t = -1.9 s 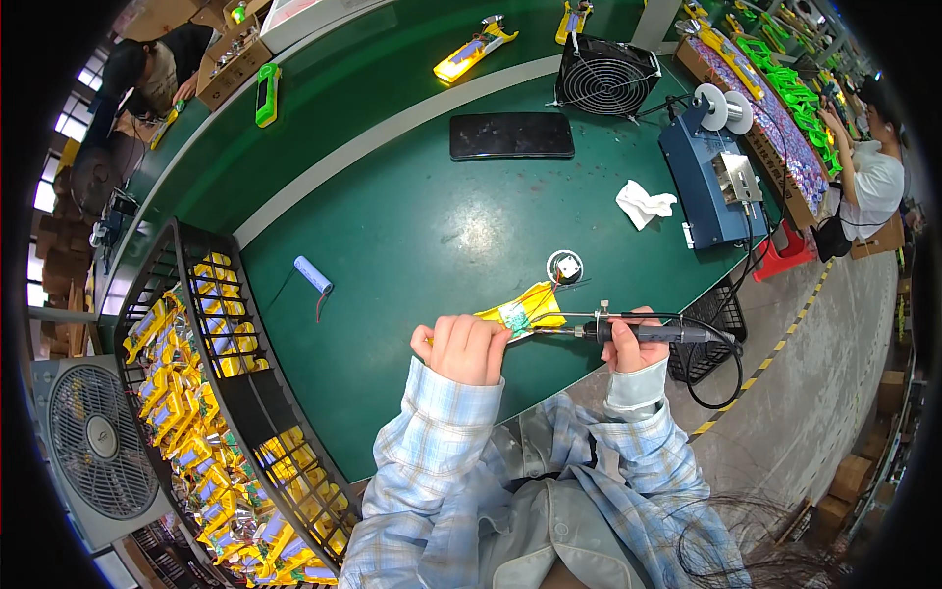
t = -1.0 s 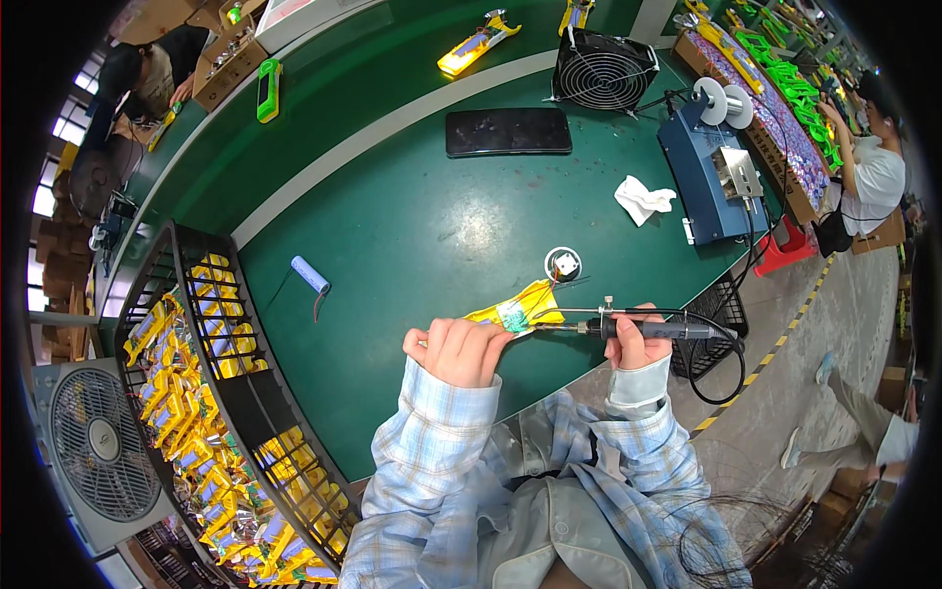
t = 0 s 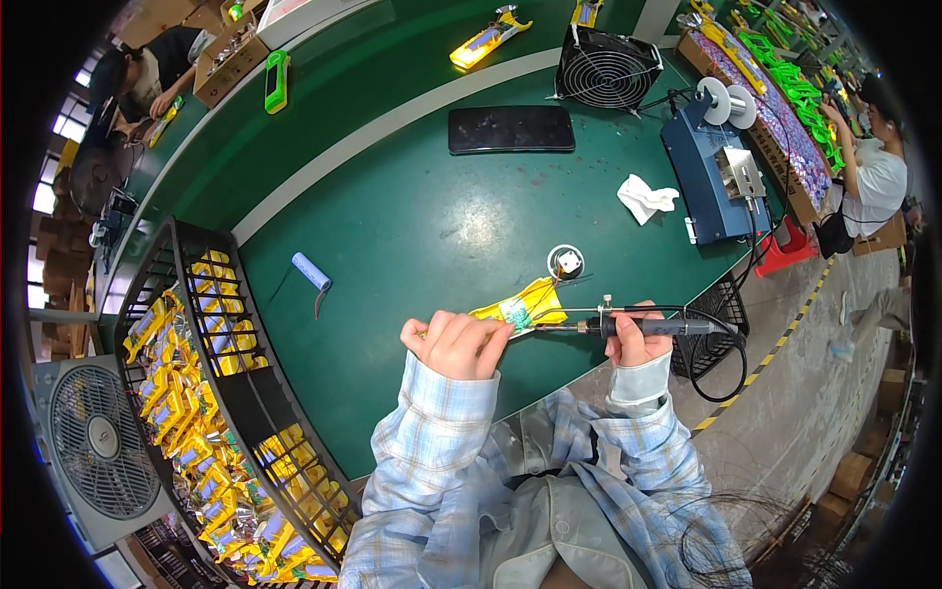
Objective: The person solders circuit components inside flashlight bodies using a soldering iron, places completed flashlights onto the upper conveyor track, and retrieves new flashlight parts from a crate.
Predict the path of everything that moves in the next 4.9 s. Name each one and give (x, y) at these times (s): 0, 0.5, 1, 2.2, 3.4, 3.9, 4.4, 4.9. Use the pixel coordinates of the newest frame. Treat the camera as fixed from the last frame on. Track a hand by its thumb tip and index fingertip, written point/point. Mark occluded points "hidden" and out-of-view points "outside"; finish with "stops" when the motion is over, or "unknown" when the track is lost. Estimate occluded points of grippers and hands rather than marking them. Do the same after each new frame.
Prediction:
black soldering iron with solder feeder: (634, 327) (633, 328) (637, 329) (633, 326) (664, 285) (648, 257) (636, 244) (634, 216)
yellow flashlight body with battery: (497, 317) (497, 317) (498, 317) (499, 317) (498, 323) (346, 96) (330, 112) (330, 112)
left hand: (506, 330)/(496, 334) (508, 331)/(496, 335) (506, 329)/(498, 335) (509, 330)/(499, 336) (496, 342)/(476, 294) (362, 127)/(337, 121) (266, 55)/(245, 65) (220, 523)/(205, 502)
right hand: (622, 313)/(617, 311) (617, 317)/(616, 312) (624, 315)/(619, 313) (614, 316)/(612, 314) (657, 269)/(646, 265) (630, 250)/(635, 244) (631, 241)/(633, 234) (638, 211)/(628, 220)

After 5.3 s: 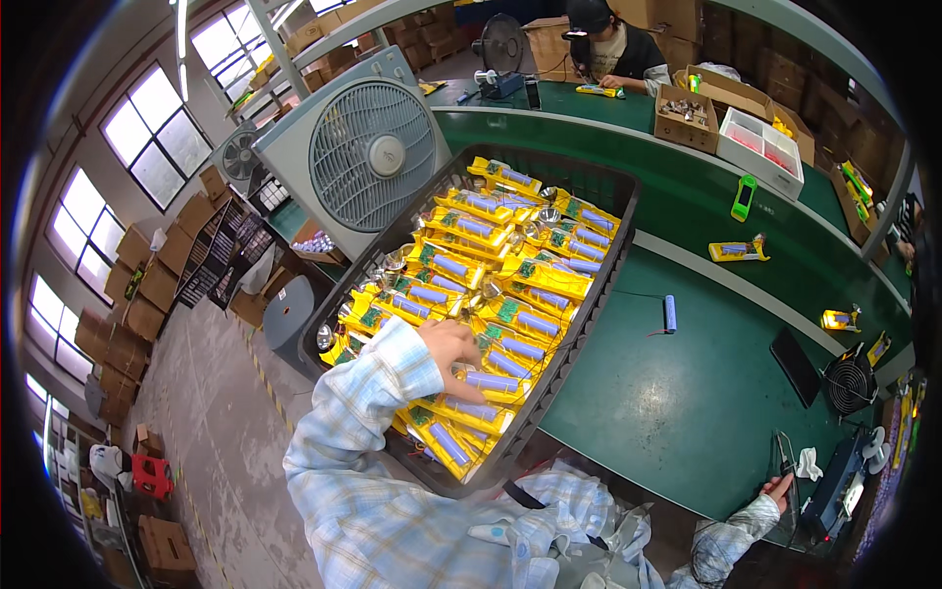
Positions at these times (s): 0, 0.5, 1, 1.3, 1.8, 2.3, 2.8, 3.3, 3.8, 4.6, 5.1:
black soldering iron with solder feeder: (787, 480) (783, 474) (779, 478) (795, 492) (804, 495) (783, 501) (764, 508) (762, 514) (755, 512) (749, 505) (747, 504)
yellow flashlight body with battery: (478, 381) (470, 345) (624, 319) (746, 445) (711, 439) (710, 431) (694, 448) (701, 448) stops
left hand: (474, 403)/(471, 367) (464, 366)/(456, 333) (599, 354)/(620, 300) (722, 456)/(742, 428) (739, 391)/(747, 381) (700, 472)/(702, 415) (655, 446)/(683, 426) (697, 451)/(694, 447) (690, 458)/(689, 453) stops
right hand: (792, 473)/(780, 478) (788, 472)/(773, 479) (787, 470)/(770, 477) (802, 482)/(791, 481) (809, 486)/(800, 486) (788, 491)/(773, 497) (769, 499)/(765, 495) (766, 503)/(764, 497) (751, 498)/(754, 495) (742, 492)/(742, 491) (741, 492)/(741, 491)

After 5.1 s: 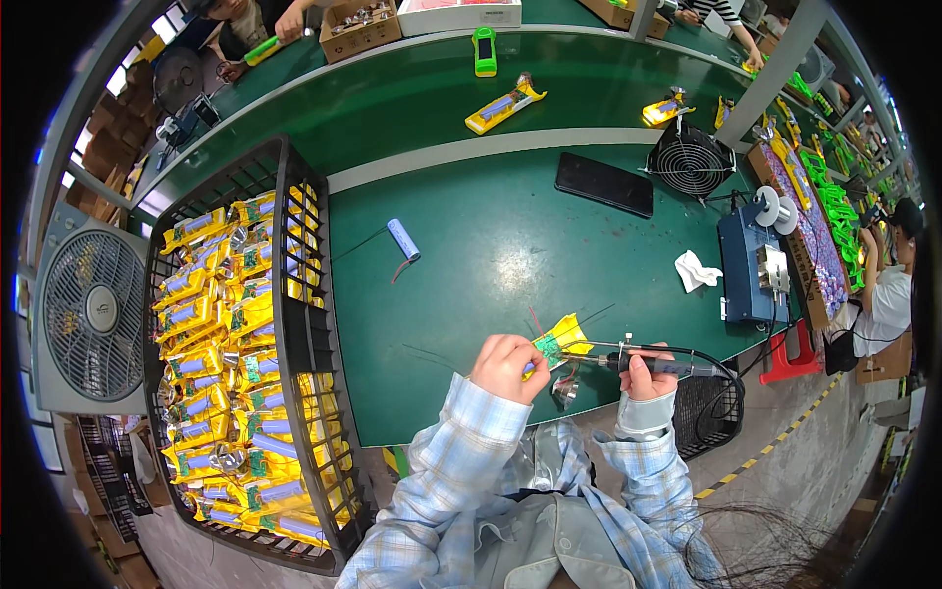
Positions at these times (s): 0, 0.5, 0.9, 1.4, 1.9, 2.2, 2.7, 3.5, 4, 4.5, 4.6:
black soldering iron with solder feeder: (648, 364) (648, 362) (645, 365) (644, 358) (680, 347) (667, 346) (665, 347) (669, 357) (657, 368) stops
left hand: (540, 364)/(535, 361) (540, 362)/(534, 360) (540, 362)/(534, 360) (540, 359)/(534, 358) (539, 358)/(534, 357) (538, 364)/(532, 356) (512, 377)/(501, 377) (518, 362)/(514, 359) (539, 372)/(536, 375) stops
right hand: (630, 358)/(630, 354) (629, 356)/(629, 352) (622, 360)/(623, 354) (617, 356)/(620, 350) (675, 335)/(670, 330) (660, 336)/(658, 331) (659, 335)/(657, 331) (659, 346)/(656, 341) (642, 358)/(645, 355) (633, 365)/(636, 361) (633, 364)/(636, 360)

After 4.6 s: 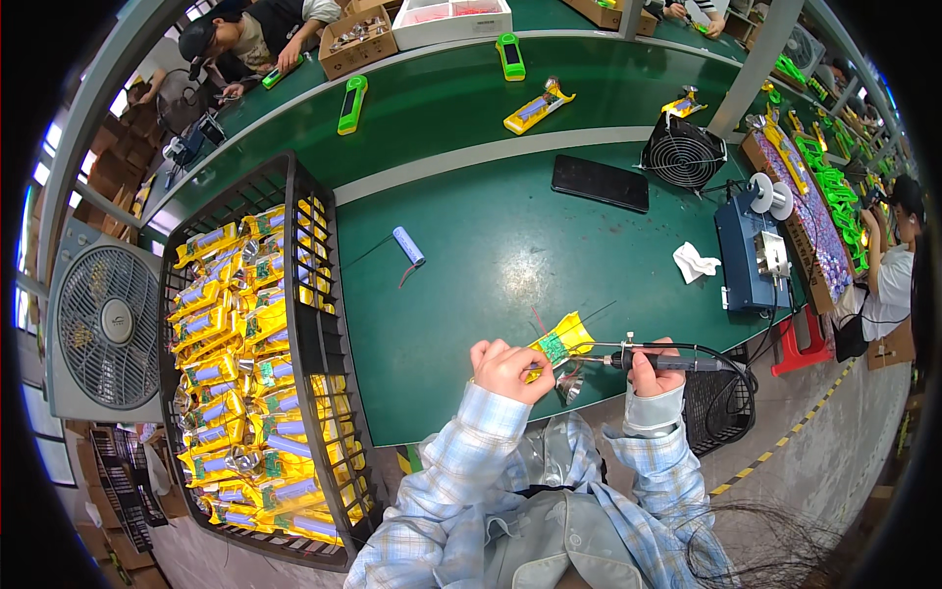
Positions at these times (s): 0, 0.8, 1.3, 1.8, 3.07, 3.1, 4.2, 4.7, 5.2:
black soldering iron with solder feeder: (653, 362) (656, 360) (652, 360) (619, 355) (659, 367) (658, 367) (645, 375) (656, 381) (673, 366)
left hand: (543, 367)/(540, 369) (543, 367)/(540, 369) (539, 368)/(536, 369) (519, 361)/(515, 365) (538, 371)/(535, 373) (538, 372)/(535, 373) (541, 369)/(537, 373) (541, 365)/(537, 370) (537, 371)/(529, 355)
right hand: (635, 356)/(638, 352) (640, 352)/(641, 347) (626, 352)/(629, 348) (597, 351)/(600, 347) (644, 356)/(646, 356) (643, 356)/(645, 357) (621, 366)/(624, 362) (632, 371)/(638, 368) (658, 352)/(660, 348)

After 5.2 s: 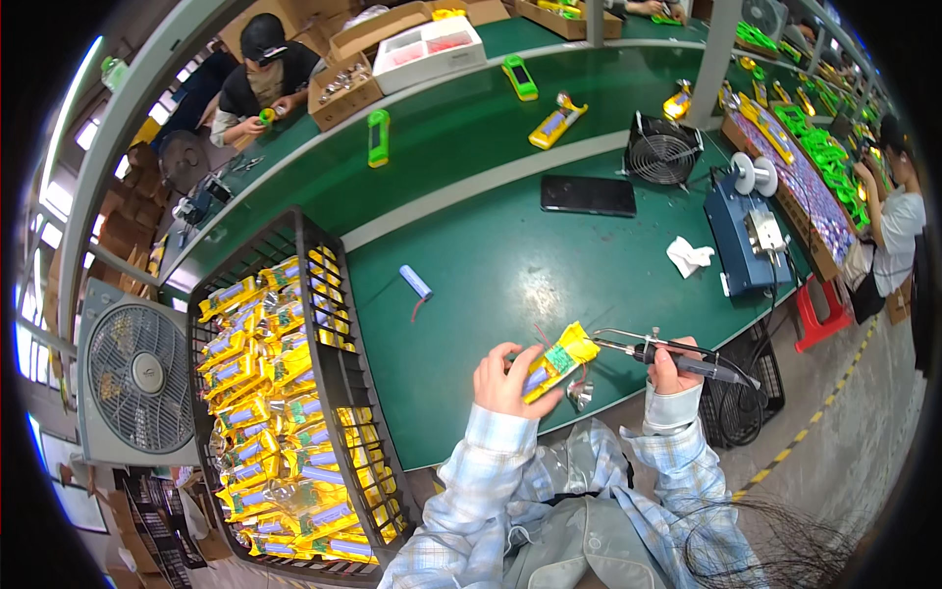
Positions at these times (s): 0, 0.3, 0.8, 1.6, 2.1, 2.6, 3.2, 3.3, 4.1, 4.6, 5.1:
black soldering iron with solder feeder: (677, 359) (677, 294) (661, 298) (674, 272) (673, 262) (672, 266) (700, 324) (703, 329) (677, 320) (682, 326) (679, 332)
yellow flashlight body with battery: (553, 367) (519, 289) (433, 165) (455, 154) stops
yellow flashlight body with battery: (319, 520) (319, 520) (319, 520) (319, 520) (325, 524) (273, 503) (543, 343) (530, 341) (531, 330) (536, 355) (539, 356)
left hand: (548, 383)/(538, 368) (517, 318)/(496, 295) (445, 178)/(421, 169) (278, 513)/(263, 494) (339, 526)/(323, 495) (307, 507)/(282, 473) (539, 348)/(565, 349) (526, 345)/(551, 346) (527, 377)/(506, 361) (526, 366)/(526, 352) (551, 363)/(543, 360)
right hand: (660, 348)/(663, 344) (673, 284)/(672, 284) (653, 285)/(656, 288) (672, 260)/(673, 264) (674, 253)/(675, 255) (670, 258)/(670, 260) (698, 312)/(699, 311) (698, 314)/(700, 312) (668, 308)/(669, 306) (677, 313)/(674, 311) (674, 320)/(670, 318)

